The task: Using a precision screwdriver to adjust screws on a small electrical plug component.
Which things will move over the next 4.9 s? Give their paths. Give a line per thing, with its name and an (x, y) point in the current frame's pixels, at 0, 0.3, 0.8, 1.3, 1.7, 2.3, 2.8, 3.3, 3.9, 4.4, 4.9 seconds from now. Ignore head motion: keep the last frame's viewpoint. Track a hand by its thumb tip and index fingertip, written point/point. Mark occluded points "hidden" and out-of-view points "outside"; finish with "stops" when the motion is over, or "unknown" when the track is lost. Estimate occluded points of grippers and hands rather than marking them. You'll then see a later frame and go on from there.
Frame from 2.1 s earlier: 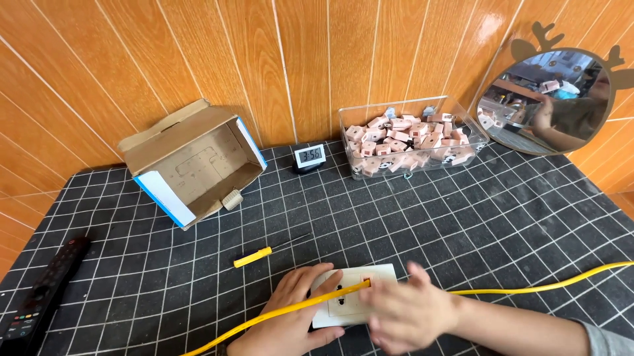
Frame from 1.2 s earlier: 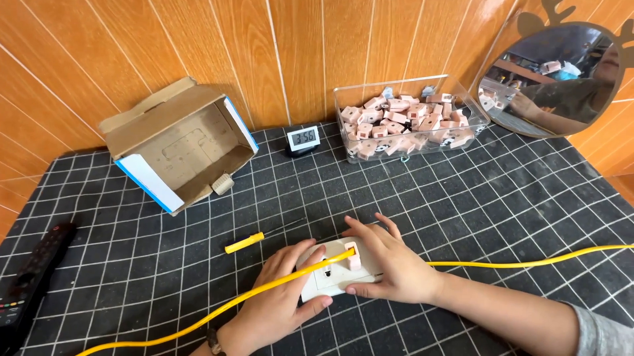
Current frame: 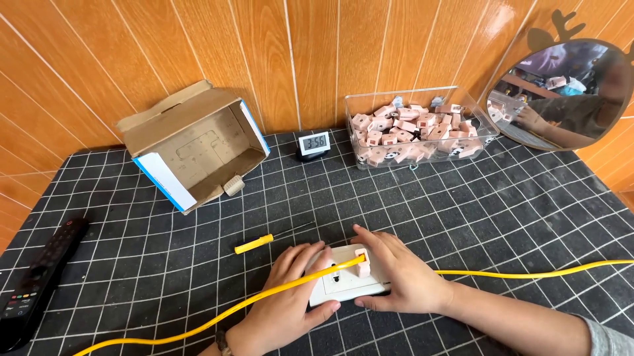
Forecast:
white power strip: (351, 273) (345, 296) (471, 212) (506, 209) stops
loose yellow cable: (224, 314) (239, 330) (157, 296) (168, 349) (162, 332) (201, 320) (205, 318) (197, 327) stops
yellow precision screwdriver: (267, 238) (267, 238) (267, 238) (267, 238) (266, 241) (311, 260) (310, 263) (311, 261) (309, 259) (306, 268) (309, 266)
pink plug housing base: (363, 262) (355, 292) (314, 240) (352, 261) (369, 245) (367, 240) (362, 243) (369, 246) (369, 248) (365, 253) (366, 252)
left hand: (338, 303)/(334, 254) (354, 337)/(368, 306) (327, 283)/(321, 237) (355, 344)/(359, 272) (273, 252)/(277, 232) (309, 267)/(312, 252) (294, 270)/(315, 252) (299, 263)/(309, 254) (301, 264)/(313, 255) (295, 259)/(305, 260) (299, 264)/(311, 263)
right hand: (358, 306)/(356, 230) (350, 325)/(349, 250) (454, 241)/(473, 203) (361, 244)/(346, 264) (375, 240)/(360, 233) (378, 240)/(357, 229) (376, 245)/(357, 234) (374, 250)/(364, 230) (371, 253)/(363, 233) stops

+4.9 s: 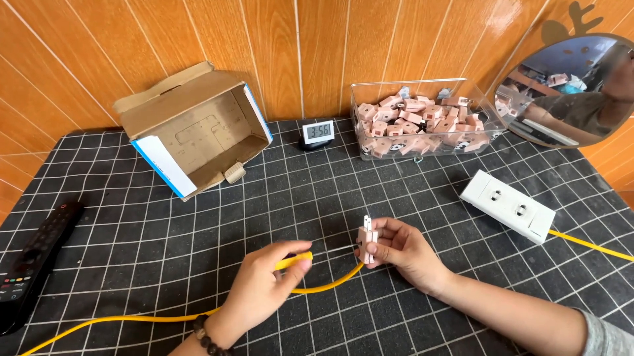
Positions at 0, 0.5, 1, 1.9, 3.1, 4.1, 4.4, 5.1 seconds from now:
loose yellow cable: (190, 317) (191, 318) (202, 315) (208, 310) (224, 311) (225, 302) (222, 301) (207, 307)
yellow precision screwdriver: (308, 257) (308, 256) (308, 261) (310, 255) (338, 303) (330, 293) (323, 273) (313, 256)
pink plug housing base: (369, 246) (369, 247) (370, 247) (372, 248) (372, 249) (411, 213) stops
pink plug housing cover: (363, 246) (363, 246) (364, 246) (365, 247) (366, 249) (391, 214) stops
metal plug prong: hidden hidden hidden hidden hidden (366, 225) (367, 232) (371, 238)
left hand: (298, 255)/(310, 255) (303, 263)/(311, 243) (298, 258)/(307, 255) (305, 260)/(311, 248) (327, 298)/(328, 291) (323, 293)/(323, 283) (330, 289)/(324, 269) (308, 262)/(313, 249)

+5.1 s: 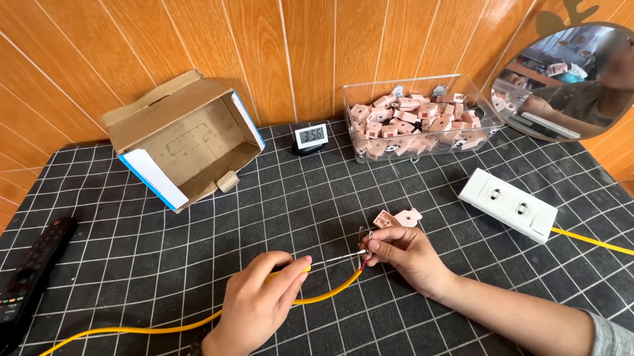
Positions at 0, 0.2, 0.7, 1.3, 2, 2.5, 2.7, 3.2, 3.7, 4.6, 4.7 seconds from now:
loose yellow cable: (201, 322) (197, 323) (199, 320) (202, 320) (197, 324) (189, 341) (182, 343) (184, 341) (181, 338) (187, 334) (185, 335)
yellow precision screwdriver: (307, 266) (307, 265) (310, 267) (308, 267) (321, 298) (319, 297) (305, 269) (306, 268) (305, 266) stops
metal plug prong: (369, 243) (368, 245) (368, 244) (367, 245) (375, 231) (345, 234) stops
left hand: (302, 272)/(307, 259) (299, 272)/(309, 261) (307, 277)/(310, 255) (310, 276)/(312, 263) (321, 296)/(308, 296) (329, 315)/(315, 296) (307, 277)/(306, 266) (304, 275)/(307, 262) (299, 273)/(306, 256) (297, 265)/(304, 258) (296, 264)/(306, 260)
right hand: (374, 247)/(367, 239) (373, 247)/(367, 241) (369, 246)/(366, 245) (368, 247)/(365, 245) (375, 233)/(375, 228) (369, 250)/(364, 252) (371, 250)/(363, 246) (370, 248)/(368, 248) (367, 246)/(366, 246) stops

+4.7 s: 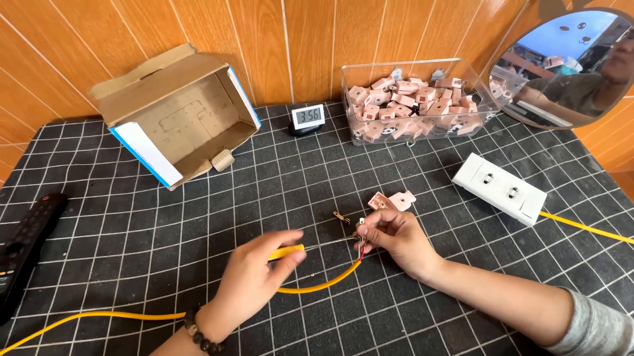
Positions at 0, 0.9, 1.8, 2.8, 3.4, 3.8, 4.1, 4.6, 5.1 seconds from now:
loose yellow cable: (178, 316) (190, 312) (165, 249) stops
yellow precision screwdriver: (299, 248) (318, 284) (321, 317) (313, 315) (291, 320) (300, 334) (309, 343) (310, 330) (316, 322)
pink plug housing base: (402, 201) (402, 201) (402, 201) hidden (364, 256) (353, 276) (352, 288) (343, 284) (343, 284)
metal plug prong: (361, 228) (365, 229) (342, 284) (336, 283) (328, 276) (338, 282) (348, 290) (340, 279) (335, 276)
left hand: (292, 248)/(301, 245) (317, 288)/(312, 276) (324, 284)/(333, 277) (315, 275)/(326, 278) (315, 273)/(319, 268) (323, 281)/(326, 275) (327, 288)/(336, 285) (317, 277)/(330, 275) (309, 278)/(328, 273)
right hand: (361, 230)/(360, 233) (368, 221)/(365, 221) (348, 285)/(345, 279) (391, 251)/(359, 227) (346, 268)/(338, 258) (338, 292)/(341, 289) (333, 302)/(341, 311) (335, 296)/(340, 304) (338, 285)/(338, 300)

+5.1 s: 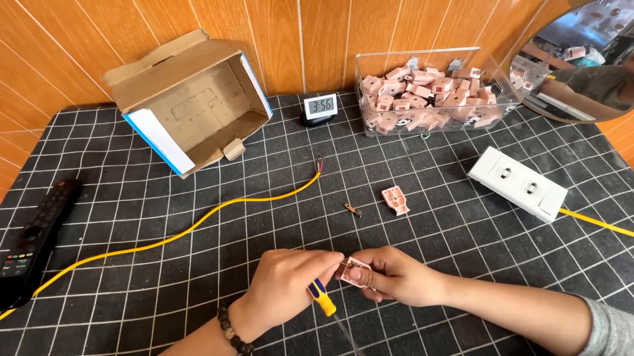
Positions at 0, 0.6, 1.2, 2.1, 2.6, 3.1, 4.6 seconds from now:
yellow precision screwdriver: (329, 310) (329, 253) (322, 259) (321, 259) (317, 257) (320, 254) (325, 249)
pink plug housing base: (357, 273) (373, 226) (371, 228) (370, 230) (369, 231) (369, 230) (370, 226)
metal plug prong: (348, 265) (370, 220) (369, 225) stops
left hand: (322, 266)/(341, 262) (325, 263)/(323, 243) (321, 267)/(318, 256) (314, 258)/(307, 261) (308, 254)/(300, 267) (329, 275)/(321, 241) (312, 256)/(330, 244)
right hand: (351, 274)/(350, 289) (366, 228)/(369, 248) (363, 230)/(350, 224) (361, 234)/(350, 222) (360, 236)/(350, 223) (361, 234)/(359, 243) (363, 232)/(353, 228)

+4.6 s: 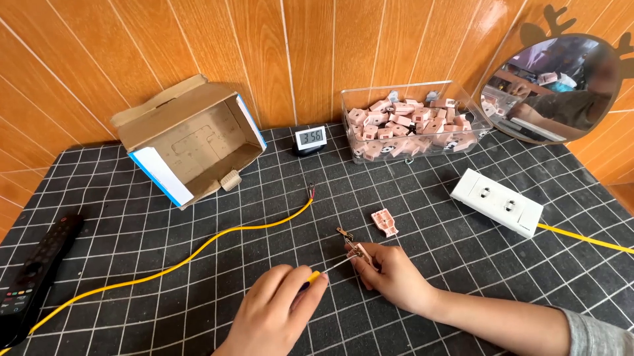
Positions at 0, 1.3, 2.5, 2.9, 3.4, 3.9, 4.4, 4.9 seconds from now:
yellow precision screwdriver: (315, 277) (306, 302) (306, 330) (298, 337) (304, 341) (307, 336) (308, 259) (309, 277)
pink plug housing base: (360, 253) (360, 252) (352, 273) (349, 291) (351, 295) (348, 299) (361, 250) (361, 248)
metal plug prong: (345, 234) (321, 261) (332, 285) (332, 291) (340, 295) (339, 293) (353, 241) (353, 239)
metal plug prong: (356, 249) (353, 234) (343, 254) (336, 273) (334, 277) (334, 284) (361, 239) (359, 238)
left hand: (303, 285)/(320, 272) (312, 281)/(315, 266) (300, 292)/(323, 283) (318, 297)/(324, 292) (313, 300)/(334, 289) (304, 304)/(330, 291) (301, 273)/(305, 257) (308, 286)/(306, 272)
right hand: (354, 259)/(344, 255) (355, 244)/(333, 256) (353, 259)/(340, 278) (347, 279)/(335, 298) (344, 286)/(338, 305) (342, 302)/(339, 313) (358, 254)/(347, 256) (357, 250)/(357, 267)

